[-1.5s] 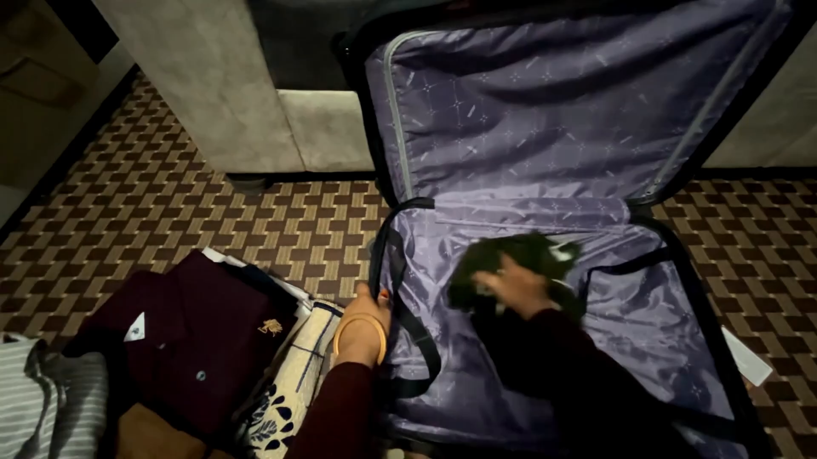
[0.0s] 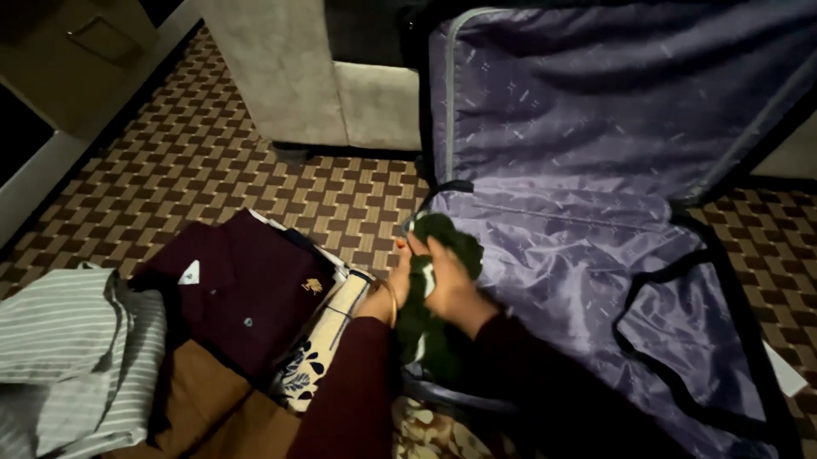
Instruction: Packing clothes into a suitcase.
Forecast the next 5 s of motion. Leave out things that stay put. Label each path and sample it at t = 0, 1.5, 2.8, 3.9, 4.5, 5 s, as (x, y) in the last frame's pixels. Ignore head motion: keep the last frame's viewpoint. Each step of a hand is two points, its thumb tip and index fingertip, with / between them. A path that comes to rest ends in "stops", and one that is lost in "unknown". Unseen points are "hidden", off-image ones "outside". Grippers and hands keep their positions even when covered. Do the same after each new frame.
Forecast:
dark green cloth with white pattern: (438, 293) (621, 274) (568, 268) (638, 310) (510, 344) (522, 388)
black suitcase with purple lining: (581, 223) (587, 220) (589, 223) (580, 218) (584, 228) (592, 238)
left hand: (401, 244)/(416, 264) (423, 291)/(398, 280) (427, 283)/(399, 277) (420, 262)/(400, 273) (402, 258)/(403, 280) (421, 290)/(400, 285)
right hand: (418, 277)/(409, 235) (596, 283)/(610, 276) (498, 264)/(522, 225) (609, 337)/(602, 313) (420, 350)/(431, 319) (447, 446)/(445, 433)

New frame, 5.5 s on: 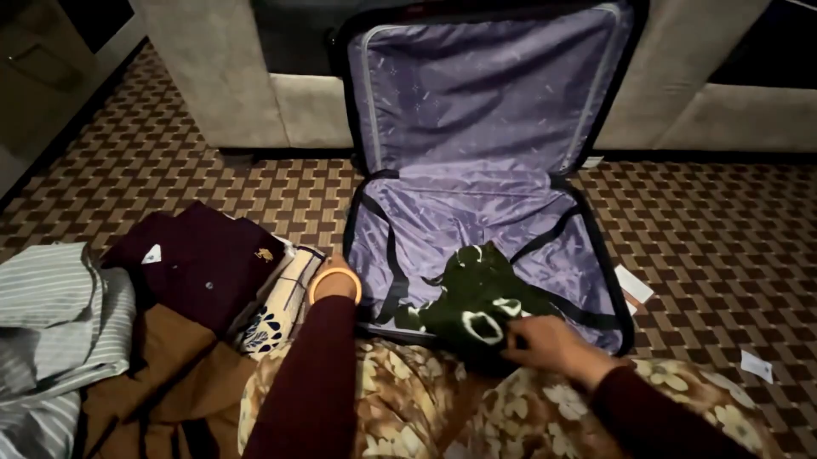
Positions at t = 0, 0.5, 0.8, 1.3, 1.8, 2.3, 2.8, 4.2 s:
dark green cloth with white pattern: (480, 303) (450, 297) (548, 312) (558, 309) (559, 313) (556, 295) (543, 263) (533, 244)
black suitcase with purple lining: (479, 191) (484, 187) (485, 185) (480, 182) (486, 184) (493, 189) (489, 177) (499, 174)
left hand: (342, 269)/(339, 262) (351, 276)/(346, 267) (354, 281)/(346, 268) (351, 283)/(339, 263) (353, 275)/(345, 266) (363, 276)/(349, 263) (359, 269)/(351, 260) (353, 251)/(355, 255)
right hand: (504, 356)/(507, 340) (441, 348)/(446, 337) (612, 367)/(602, 356) (645, 320)/(641, 321) (640, 337)/(630, 329) (616, 297)/(628, 300) (592, 256)/(619, 232) (590, 222)/(580, 214)

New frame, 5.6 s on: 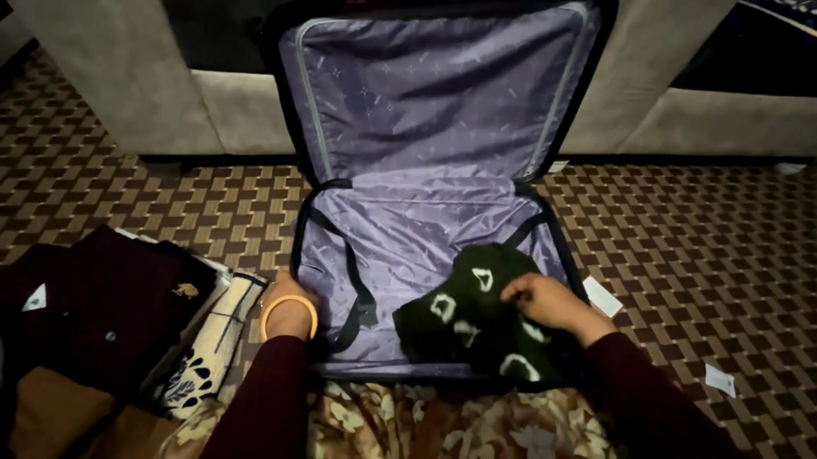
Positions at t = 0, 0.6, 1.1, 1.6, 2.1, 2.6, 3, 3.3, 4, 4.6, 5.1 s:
dark green cloth with white pattern: (479, 316) (374, 302) (482, 295) (358, 340) (494, 254) (451, 283) (496, 248) (489, 239) (413, 242) (488, 279) (486, 282)
left hand: (309, 291)/(286, 281) (313, 286)/(288, 282) (316, 286)/(290, 283) (311, 278)/(287, 286) (313, 281)/(288, 286) (310, 282)/(288, 288) (312, 282)/(290, 295) (311, 282)/(289, 292) (317, 276)/(290, 293) stops
right hand: (525, 313)/(500, 300) (379, 357)/(358, 321) (460, 298)/(488, 262) (390, 370)/(367, 342) (501, 246)/(491, 218) (433, 333)/(414, 284) (482, 253)/(483, 224) (457, 252)/(488, 226) (403, 249)/(395, 225) (466, 287)/(483, 266) (467, 291)/(481, 261)

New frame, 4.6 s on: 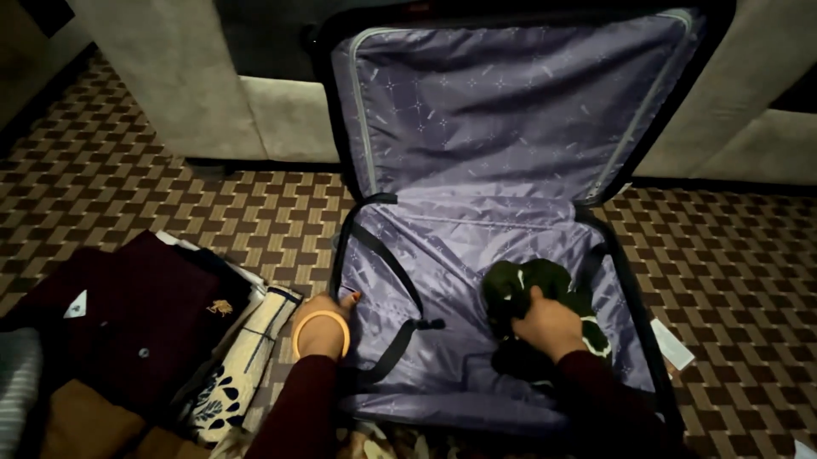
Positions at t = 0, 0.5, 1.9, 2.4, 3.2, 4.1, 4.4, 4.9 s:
dark green cloth with white pattern: (539, 312) (537, 316) (389, 349) (367, 394) (469, 408) (473, 430) (383, 418) (422, 303)
black suitcase with purple lining: (492, 217) (490, 219) (489, 230) (497, 234) (496, 233) (498, 238) (502, 231) (504, 221)
left hand: (358, 294)/(328, 309) (358, 295)/(329, 308) (340, 288)/(330, 318) (307, 300)/(333, 315) (341, 329)/(324, 330) (336, 329)/(323, 332) (335, 327)/(327, 327) (332, 327)/(330, 325)
right hand: (515, 319)/(534, 297) (515, 324)/(532, 291) (380, 346)/(368, 331) (345, 421)/(349, 378) (450, 440)/(460, 411) outside/(438, 442) (371, 420)/(349, 392) (452, 267)/(449, 219)

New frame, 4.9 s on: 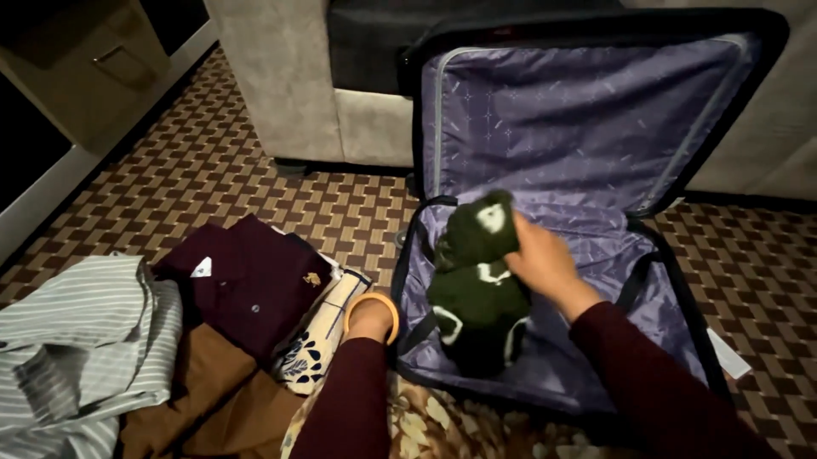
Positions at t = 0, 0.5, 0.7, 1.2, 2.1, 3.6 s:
dark green cloth with white pattern: (480, 283) (548, 267) (515, 279) (514, 313) (517, 286) (590, 310)
left hand: (385, 310)/(382, 309) (387, 305)/(385, 305) (389, 307)/(386, 306) (393, 293)/(388, 295) (389, 301)/(388, 295) (411, 266)/(388, 252)
right hand: (510, 252)/(510, 209) (599, 191)/(584, 183) (554, 214)/(541, 221) (433, 348)/(431, 345) (421, 235)/(419, 236) (660, 319)/(654, 311)

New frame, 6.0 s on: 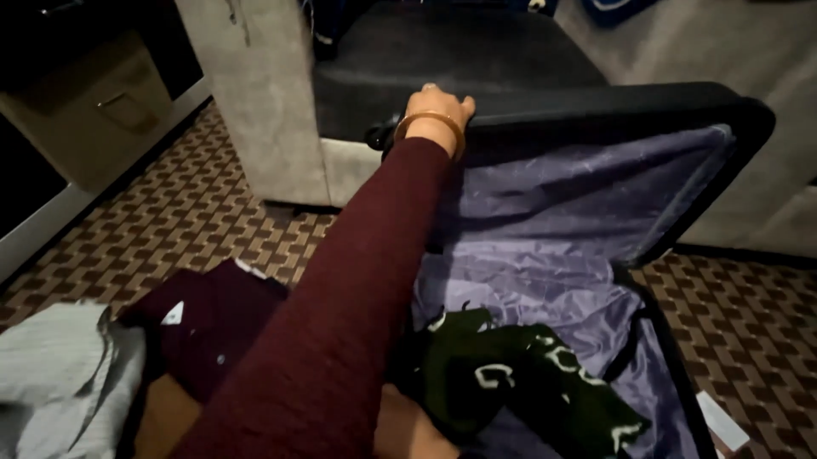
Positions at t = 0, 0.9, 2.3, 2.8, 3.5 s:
dark green cloth with white pattern: (517, 380) (546, 408) (543, 405) (588, 378) (542, 391)
black suitcase with purple lining: (549, 261) (561, 291) (565, 297) (554, 286) (571, 279)
left hand: (451, 133)/(468, 100) (443, 194)/(466, 137) (461, 236)/(500, 168) (467, 223)/(502, 171) (501, 206)/(533, 156)
right hand: outside outside outside (680, 423)/(675, 420) outside/(402, 453)

